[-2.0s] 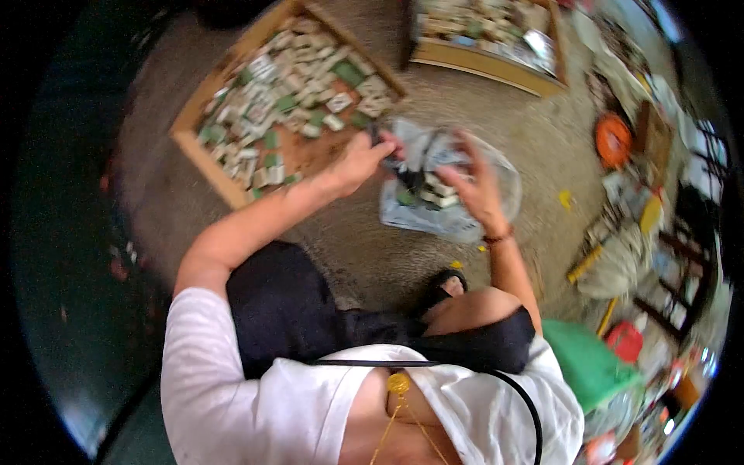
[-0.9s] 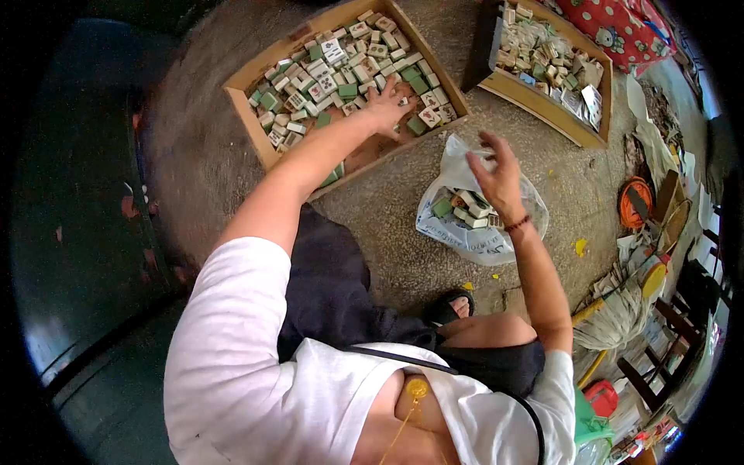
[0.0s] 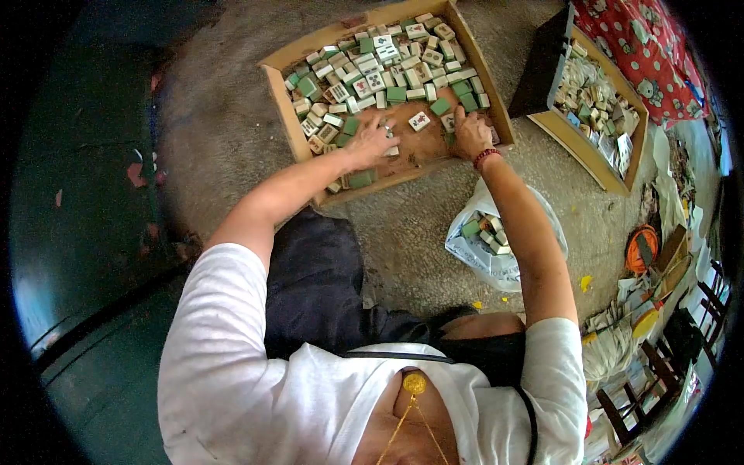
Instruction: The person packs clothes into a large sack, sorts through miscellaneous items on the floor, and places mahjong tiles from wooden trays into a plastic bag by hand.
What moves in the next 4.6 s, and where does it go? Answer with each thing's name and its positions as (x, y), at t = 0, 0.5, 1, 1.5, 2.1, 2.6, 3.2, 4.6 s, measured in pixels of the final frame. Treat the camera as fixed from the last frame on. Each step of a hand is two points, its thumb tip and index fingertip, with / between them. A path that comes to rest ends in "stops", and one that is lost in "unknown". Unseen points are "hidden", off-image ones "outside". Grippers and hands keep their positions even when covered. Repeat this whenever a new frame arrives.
handful of mahjong tiles: hidden (410, 121) (520, 237) hidden hidden hidden hidden hidden
handful of mahjong tiles: hidden hidden hidden (433, 131) (504, 177) hidden hidden hidden
left hand: (385, 158)/(399, 139) (403, 134)/(407, 114) (521, 247)/(521, 231) (434, 153)/(444, 121) (504, 196)/(510, 171) (457, 170)/(459, 147) (376, 183)/(371, 141) (361, 167)/(344, 136)
right hand: (458, 137)/(465, 111) (452, 129)/(451, 110) (530, 239)/(528, 227) (522, 217)/(528, 211) (496, 278)/(499, 267) (491, 284)/(493, 280) (463, 262)/(466, 251) (386, 174)/(392, 131)

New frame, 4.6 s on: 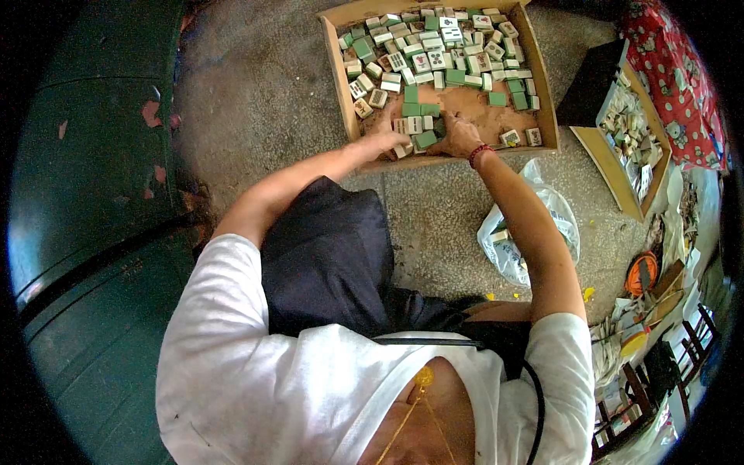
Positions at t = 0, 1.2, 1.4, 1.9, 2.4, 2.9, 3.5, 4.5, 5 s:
handful of mahjong tiles: (416, 131) (543, 201) (573, 254) hidden hidden hidden hidden hidden hidden
handful of mahjong tiles: hidden hidden hidden hidden hidden hidden (494, 70) (496, 79) (546, 247)
left hand: (409, 140)/(394, 105) (540, 214)/(533, 204) (562, 257)/(551, 238) (615, 220)/(608, 185) (479, 81)/(466, 55) (471, 81)/(451, 45) (457, 72)/(491, 53) (501, 77)/(493, 64) (540, 260)/(542, 244)
right hand: (433, 152)/(446, 111) (563, 207)/(558, 196) (590, 252)/(587, 239) (597, 305)/(592, 290) (615, 232)/(608, 219) (550, 118)/(548, 109) (499, 83)/(520, 56) (496, 107)/(503, 82) (546, 265)/(553, 244)

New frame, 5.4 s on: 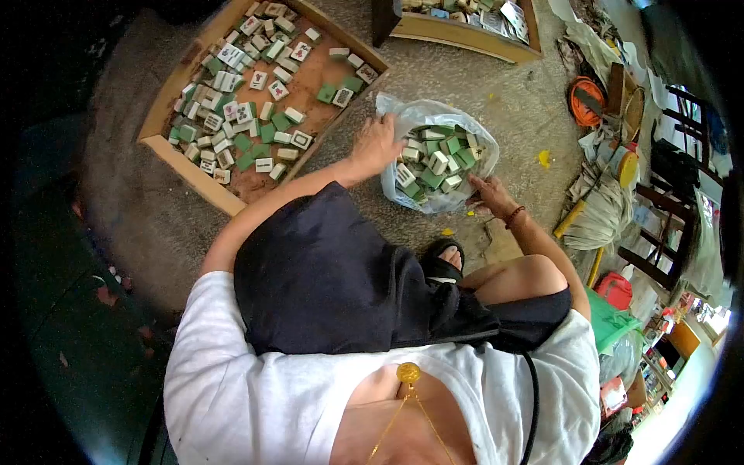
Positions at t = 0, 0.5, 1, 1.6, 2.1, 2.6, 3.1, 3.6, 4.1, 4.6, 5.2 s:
translucent white plastic bag: (437, 153) (467, 122) (448, 113) stops
handful of mahjong tiles: hidden hidden hidden hidden (231, 120) (234, 129) (275, 86) (467, 126) hidden hidden hidden
handful of mahjong tiles: hidden hidden hidden hidden hidden hidden hidden hidden hidden (264, 92) (255, 111)
left hand: (399, 139)/(392, 119) (434, 121)/(423, 116) (328, 107)/(359, 87) (257, 125)/(249, 106) (222, 118)/(207, 110) (228, 109)/(227, 111) (259, 75)/(261, 75) (460, 122)/(456, 96) (241, 66)/(216, 50) (268, 110)/(253, 85) (256, 133)/(253, 101)
right hand: (471, 177)/(468, 187) (524, 130)/(530, 145) (369, 88)/(360, 71) (337, 78)/(316, 61) (238, 109)/(256, 92) (239, 98)/(237, 113) (285, 58)/(275, 76) (480, 95)/(464, 112) (317, 84)/(318, 45) (276, 105)/(272, 58) (275, 128)/(250, 90)

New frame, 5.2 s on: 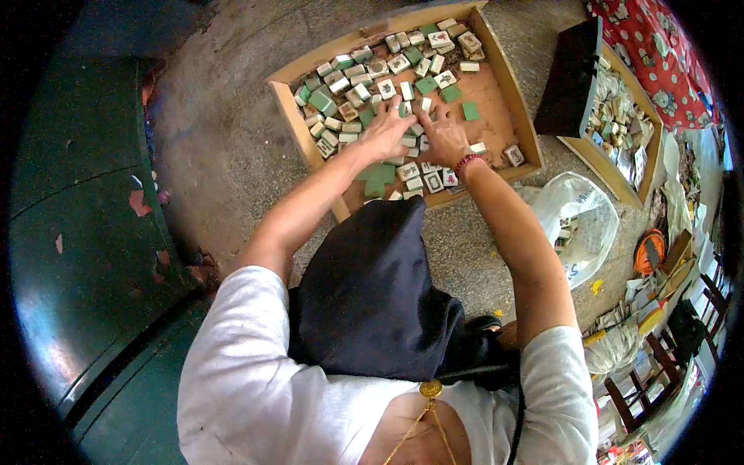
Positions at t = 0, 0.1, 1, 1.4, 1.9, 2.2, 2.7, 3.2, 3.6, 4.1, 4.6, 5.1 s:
handful of mahjong tiles: (413, 130) (414, 134) (445, 127) (595, 242) (589, 247) (567, 235) hidden hidden hidden hidden hidden hidden
handful of mahjong tiles: hidden hidden hidden hidden hidden hidden (417, 171) (421, 159) (416, 156) (424, 162) (576, 223) hidden
left hand: (403, 152)/(414, 118) (399, 157)/(414, 122) (436, 131)/(430, 110) (607, 239)/(609, 232) (604, 240)/(601, 236) (561, 247)/(563, 209) (364, 201)/(378, 142) (398, 152)/(425, 123) (397, 150)/(423, 117) (402, 173)/(404, 136) (571, 248)/(572, 210) (540, 187)/(538, 170)
right hand: (422, 157)/(418, 107) (425, 160)/(422, 111) (456, 159)/(464, 131) (591, 261)/(597, 229) (596, 255)/(591, 244) (580, 236)/(572, 229) (473, 181)/(477, 136) (430, 193)/(440, 147) (432, 168)/(427, 143) (441, 190)/(442, 148) (579, 250)/(590, 207) (580, 233)/(592, 216)

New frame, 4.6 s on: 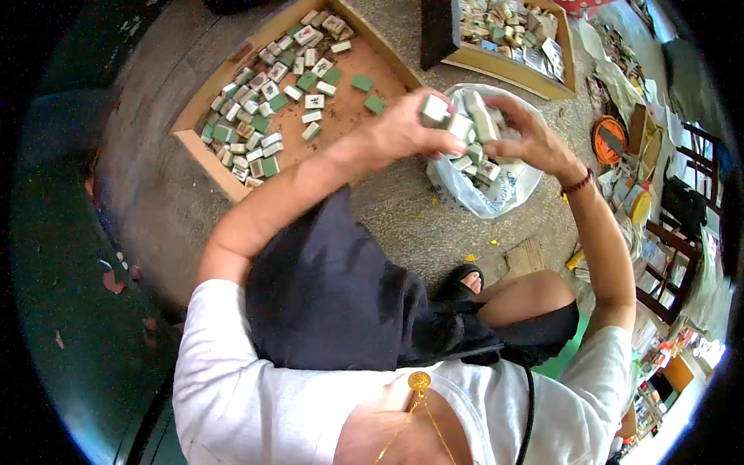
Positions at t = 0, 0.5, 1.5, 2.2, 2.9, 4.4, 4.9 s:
translucent white plastic bag: (486, 157) (486, 157) (486, 157) (510, 141) (496, 126) stops
left hand: (461, 146)/(456, 112) (426, 111)/(420, 98) (475, 131)/(467, 107) (471, 112)/(470, 94) (346, 104)/(340, 83) (322, 168)/(324, 149) (254, 162)/(253, 134)
right hand: (486, 149)/(485, 104) (499, 139)/(509, 119) (485, 138)/(492, 120) (600, 131)/(600, 132) (500, 112)/(506, 88) (387, 173)/(375, 152) (293, 163)/(278, 142)

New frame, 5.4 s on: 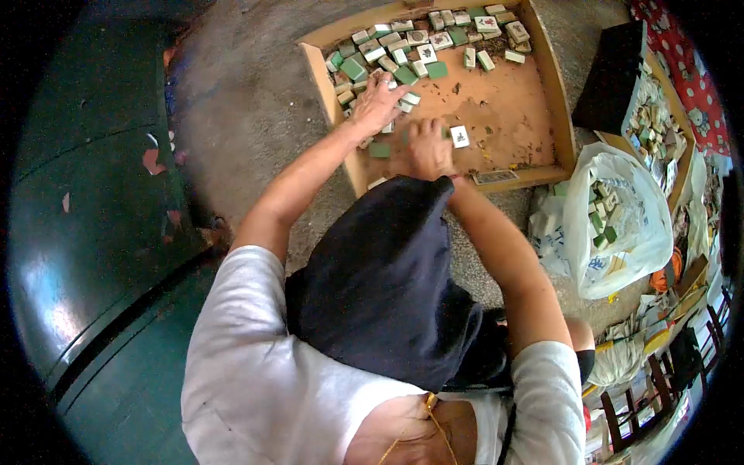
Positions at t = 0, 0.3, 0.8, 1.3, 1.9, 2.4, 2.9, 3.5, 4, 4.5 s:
handful of mahjong tiles: (403, 105) (421, 110) (429, 116) (454, 117) (633, 226) hidden hidden hidden hidden hidden
handful of mahjong tiles: hidden hidden hidden hidden hidden hidden hidden (485, 117) (478, 137) (482, 121)
left hand: (396, 110)/(408, 88) (405, 110)/(419, 89) (427, 126)/(425, 97) (459, 124)/(455, 99) (626, 244)/(634, 199) (488, 73)/(498, 22) (467, 78)/(476, 57) (471, 133)/(491, 107) (462, 145)/(481, 126) (489, 124)/(489, 112)
right hand: (415, 141)/(417, 128) (440, 131)/(465, 100) (427, 138)/(449, 107) (450, 135)/(452, 109) (627, 238)/(642, 219) (515, 71)/(511, 14) (510, 63)/(510, 37) (521, 118)/(531, 87) (487, 152)/(496, 125) (509, 156)/(508, 142)

